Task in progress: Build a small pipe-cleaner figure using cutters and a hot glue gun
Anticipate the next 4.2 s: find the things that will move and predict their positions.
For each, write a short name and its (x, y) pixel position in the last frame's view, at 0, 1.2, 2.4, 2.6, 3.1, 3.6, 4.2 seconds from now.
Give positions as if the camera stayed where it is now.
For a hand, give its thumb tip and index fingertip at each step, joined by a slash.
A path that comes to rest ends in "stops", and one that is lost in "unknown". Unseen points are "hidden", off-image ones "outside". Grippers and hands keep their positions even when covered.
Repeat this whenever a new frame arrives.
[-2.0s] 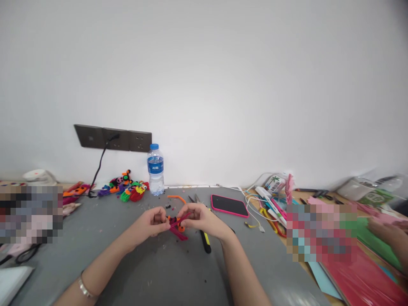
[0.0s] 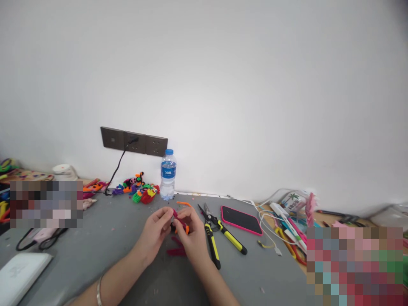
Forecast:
short magenta pipe-cleaner piece: (175, 214) (188, 220) (184, 222) (183, 227) (183, 233) (176, 224) (179, 216)
left hand: (174, 211)/(170, 219) (184, 222)/(179, 231) (179, 227)/(178, 233) (182, 224)/(180, 234) (185, 244)/(176, 244) (178, 218)/(165, 224) (177, 213)/(169, 224)
right hand: (177, 219)/(178, 221) (184, 220)/(184, 225) (190, 214)/(188, 219) (189, 219)/(188, 223) (183, 231)/(182, 233) (181, 221)/(182, 227) (183, 219)/(180, 222)

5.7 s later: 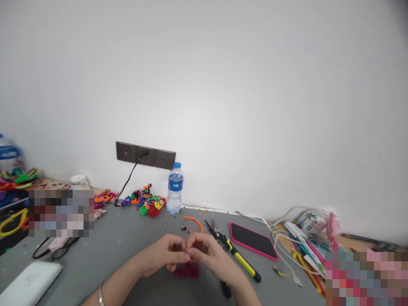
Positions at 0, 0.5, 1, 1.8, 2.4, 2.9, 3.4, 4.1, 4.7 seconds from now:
short magenta pipe-cleaner piece: (187, 253) (188, 246) (188, 247) (189, 251) (188, 240) (185, 237) (186, 235) (184, 233) (186, 237)
left hand: (193, 258)/(185, 261) (191, 248)/(184, 256) (190, 251)/(186, 261) (192, 252)/(181, 255) (190, 236)/(181, 244) (187, 233)/(179, 243) (187, 231)/(178, 243) (186, 234)/(181, 243) (188, 236)/(184, 246)
right hand: (187, 251)/(190, 256) (189, 243)/(189, 245) (189, 250)/(188, 247) (188, 244)/(189, 248) (192, 237)/(190, 241) (190, 237)/(189, 241) (186, 238)/(187, 240) (185, 237)/(185, 239) (188, 239)/(188, 244)

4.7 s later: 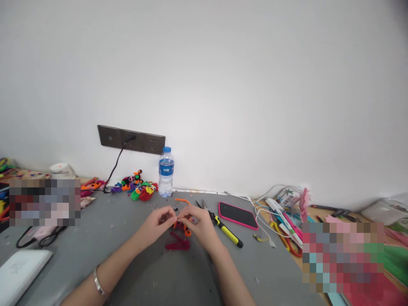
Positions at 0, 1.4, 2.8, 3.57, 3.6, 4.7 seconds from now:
short magenta pipe-cleaner piece: (177, 217) (171, 207) (176, 218) (177, 224) (177, 224) (181, 265)
short magenta pipe-cleaner piece: (177, 246) (185, 224) (180, 218) (181, 224) (181, 224) (182, 217)
left hand: (178, 216)/(175, 225) (171, 209)/(170, 209) (173, 218)/(175, 220) (175, 222)/(176, 224) (175, 223)/(176, 224) (180, 269)/(177, 256)
right hand: (178, 218)/(178, 222) (187, 223)/(184, 226) (180, 218)/(183, 219) (182, 221)/(183, 225) (182, 222)/(183, 226) (185, 220)/(186, 221)

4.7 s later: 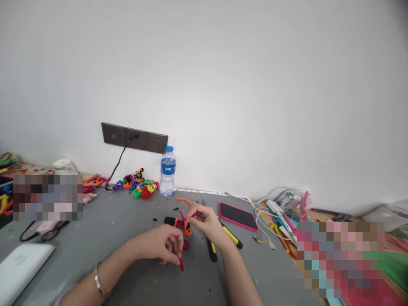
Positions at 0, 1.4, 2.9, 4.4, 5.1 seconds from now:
short magenta pipe-cleaner piece: (184, 216) (185, 221) (173, 209) (178, 217) (182, 221)
left hand: (180, 267)/(177, 254) (185, 229)/(176, 237) (176, 208)/(171, 218) (179, 215)/(175, 223) (182, 223)/(171, 230)
right hand: (186, 219)/(187, 220) (184, 219)/(185, 220) (175, 216)/(181, 222) (179, 222)/(183, 222) (180, 221)/(181, 223)

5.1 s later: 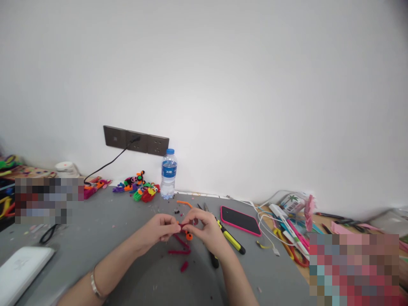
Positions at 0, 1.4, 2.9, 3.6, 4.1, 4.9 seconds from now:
short magenta pipe-cleaner piece: (182, 225) (183, 222) (172, 209) (175, 213) stops
short magenta pipe-cleaner piece: (181, 241) (181, 241) (182, 233) (181, 215) stops
left hand: (183, 227)/(172, 234) (180, 224)/(182, 231) (175, 212)/(174, 204) (177, 215)/(177, 215) (178, 214)/(176, 215) (176, 212)/(173, 215)
right hand: (181, 225)/(182, 227) (183, 221)/(185, 223) (184, 235)/(182, 239) (182, 217)/(184, 218) (178, 218)/(182, 222) (182, 218)/(182, 221)

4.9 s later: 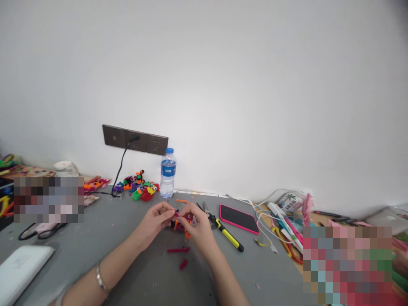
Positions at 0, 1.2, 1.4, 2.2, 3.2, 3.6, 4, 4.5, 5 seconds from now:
short magenta pipe-cleaner piece: (175, 214) (175, 218) (175, 220) (184, 207) (179, 260) stops
left hand: (175, 210)/(172, 213) (176, 213)/(172, 216) (178, 215)/(173, 218) (181, 221)/(178, 221) (181, 217)/(175, 227) (183, 230)/(175, 240) (182, 222)/(179, 222) (179, 219)/(176, 224) (177, 217)/(175, 223)
right hand: (181, 216)/(181, 219) (178, 218)/(179, 223) (178, 220)/(178, 225) (188, 212)/(186, 213) (184, 214)/(185, 216) (180, 224)/(181, 224) (186, 213)/(188, 213) (183, 215)/(185, 214) (184, 213)/(183, 211)

